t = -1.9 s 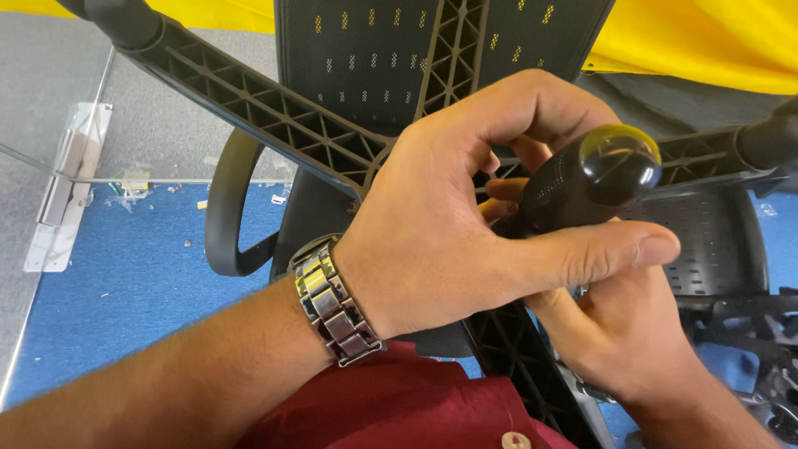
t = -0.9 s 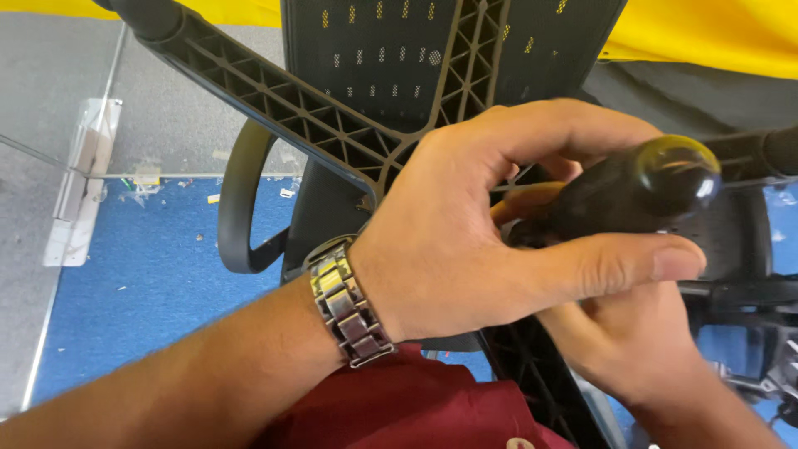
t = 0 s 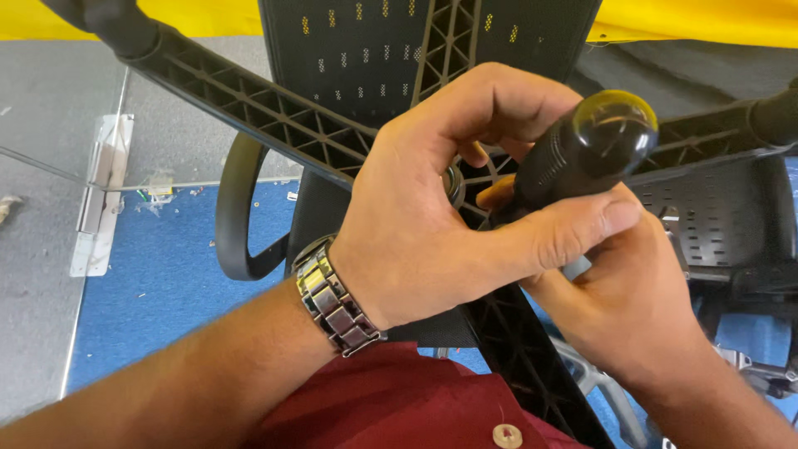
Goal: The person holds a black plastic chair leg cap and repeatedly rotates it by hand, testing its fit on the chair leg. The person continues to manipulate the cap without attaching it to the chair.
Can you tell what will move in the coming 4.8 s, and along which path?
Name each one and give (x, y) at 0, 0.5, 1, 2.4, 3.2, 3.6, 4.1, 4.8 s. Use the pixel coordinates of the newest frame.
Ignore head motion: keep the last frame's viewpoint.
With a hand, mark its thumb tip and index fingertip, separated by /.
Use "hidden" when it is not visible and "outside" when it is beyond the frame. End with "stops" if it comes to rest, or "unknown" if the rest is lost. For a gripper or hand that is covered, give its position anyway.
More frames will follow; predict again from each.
black-handled screwdriver: (567, 160) (567, 150) (582, 144) (546, 185) (637, 142) (712, 111) (627, 132) (578, 163)
left hand: (606, 225)/(573, 146) (608, 216)/(589, 141) (578, 210)/(583, 122) (607, 241)/(582, 150) (601, 233)/(581, 120) (608, 206)/(601, 126) (624, 227)/(610, 125) (617, 228)/(617, 118)
right hand: (519, 250)/(536, 198) (523, 244)/(532, 203) (523, 250)/(532, 224) (511, 253)/(510, 196) (538, 217)/(536, 190) (573, 183)/(583, 146) (552, 208)/(549, 169) (527, 232)/(532, 201)

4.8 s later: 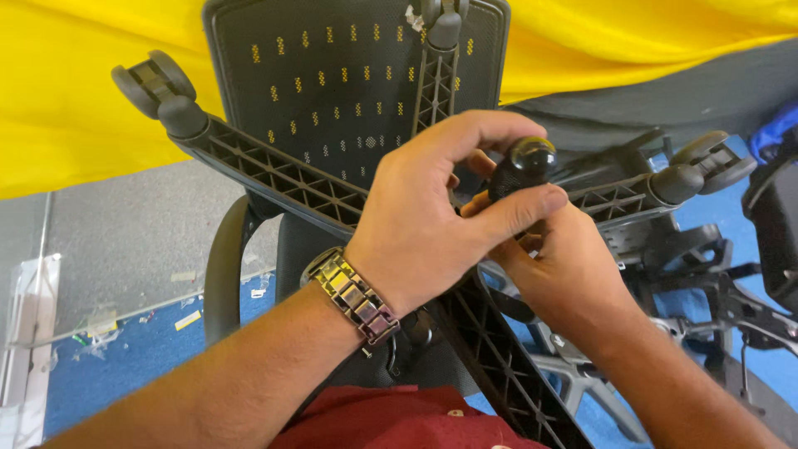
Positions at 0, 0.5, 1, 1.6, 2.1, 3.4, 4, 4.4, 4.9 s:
black-handled screwdriver: (519, 176) (513, 190) (509, 182) (517, 168) (504, 166) (516, 165) (517, 165) (525, 161) (521, 176)
left hand: (549, 207)/(534, 138) (555, 217)/(547, 141) (545, 212)/(530, 146) (538, 195)/(534, 128) (518, 193)/(522, 132) (553, 203)/(529, 142) (563, 202)/(536, 141) (558, 189)/(524, 127) (569, 204)/(545, 139)
right hand: (493, 239)/(493, 215) (489, 238)/(491, 203) (484, 241)/(486, 205) (486, 235)/(480, 180) (489, 234)/(487, 209) (496, 232)/(482, 194) (500, 226)/(485, 204) stops

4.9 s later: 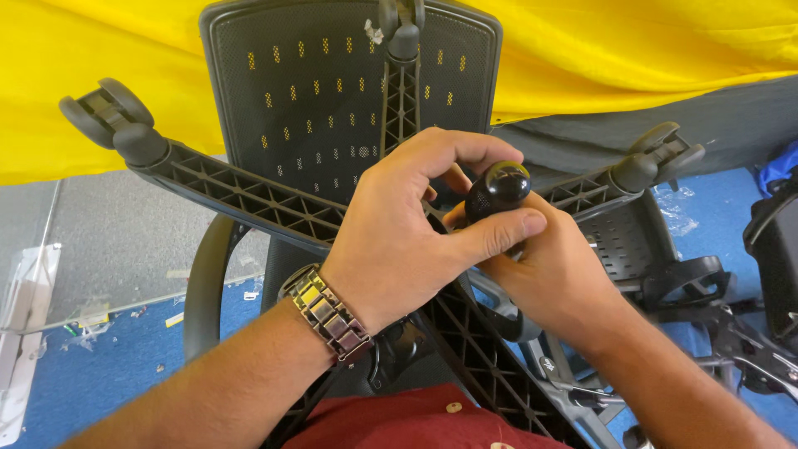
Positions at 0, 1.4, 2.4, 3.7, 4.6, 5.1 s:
black-handled screwdriver: (495, 195) (483, 185) (475, 189) (482, 186) (500, 177) (490, 190)
left hand: (534, 227)/(514, 161) (517, 220)/(502, 152) (514, 221)/(509, 148) (501, 215)/(514, 152) (511, 210)/(509, 144) (514, 215)/(520, 143)
right hand: (469, 249)/(467, 217) (467, 246)/(462, 199) (466, 249)/(457, 206) (477, 248)/(456, 210) (469, 247)/(463, 192) (475, 252)/(458, 206)

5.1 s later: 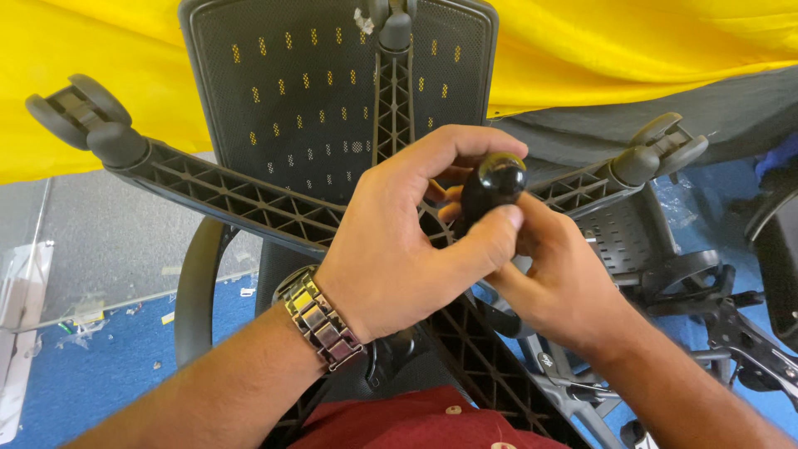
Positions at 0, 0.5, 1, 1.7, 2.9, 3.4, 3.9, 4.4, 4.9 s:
left hand: (516, 220)/(520, 144) (508, 226)/(519, 147) (515, 221)/(515, 152) (517, 234)/(520, 166) (518, 223)/(503, 170) (520, 225)/(511, 172) (514, 219)/(507, 175) (511, 217)/(500, 168) (517, 221)/(499, 159)
right hand: (476, 254)/(457, 208) (474, 257)/(463, 223) (478, 255)/(469, 206) (476, 257)/(461, 217) (470, 249)/(465, 208) (475, 254)/(460, 211) (471, 251)/(456, 205) (467, 247)/(457, 193) (480, 237)/(465, 206)

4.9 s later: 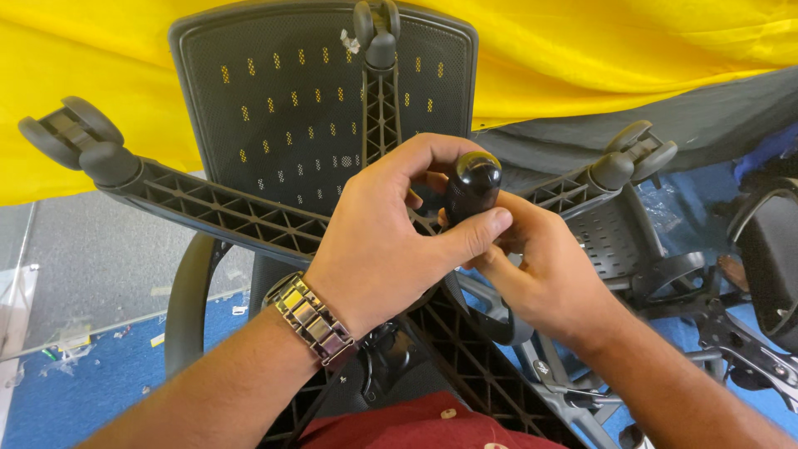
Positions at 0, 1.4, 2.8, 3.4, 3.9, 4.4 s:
left hand: (501, 227)/(481, 168) (510, 234)/(490, 177) (516, 243)/(494, 182) (513, 234)/(495, 181) (505, 237)/(486, 168) (505, 233)/(483, 172)
right hand: (468, 244)/(452, 214) (484, 236)/(460, 198) (484, 245)/(461, 212) (477, 244)/(457, 228) (483, 238)/(478, 232) (469, 252)/(453, 226)

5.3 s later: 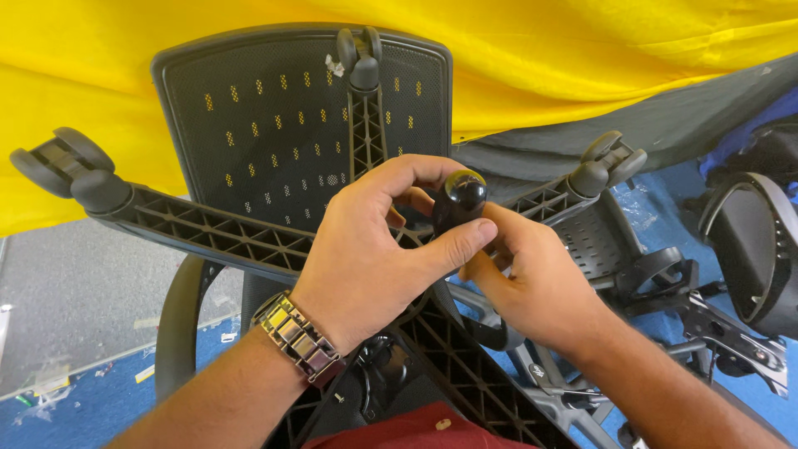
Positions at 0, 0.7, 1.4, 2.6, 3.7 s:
left hand: (487, 240)/(466, 189) (493, 247)/(476, 190) (485, 231)/(462, 179) (464, 237)/(470, 170) (490, 249)/(471, 173)
right hand: (466, 253)/(453, 229) (476, 247)/(459, 230) (467, 254)/(460, 219) (455, 271)/(441, 233) (468, 249)/(463, 248)

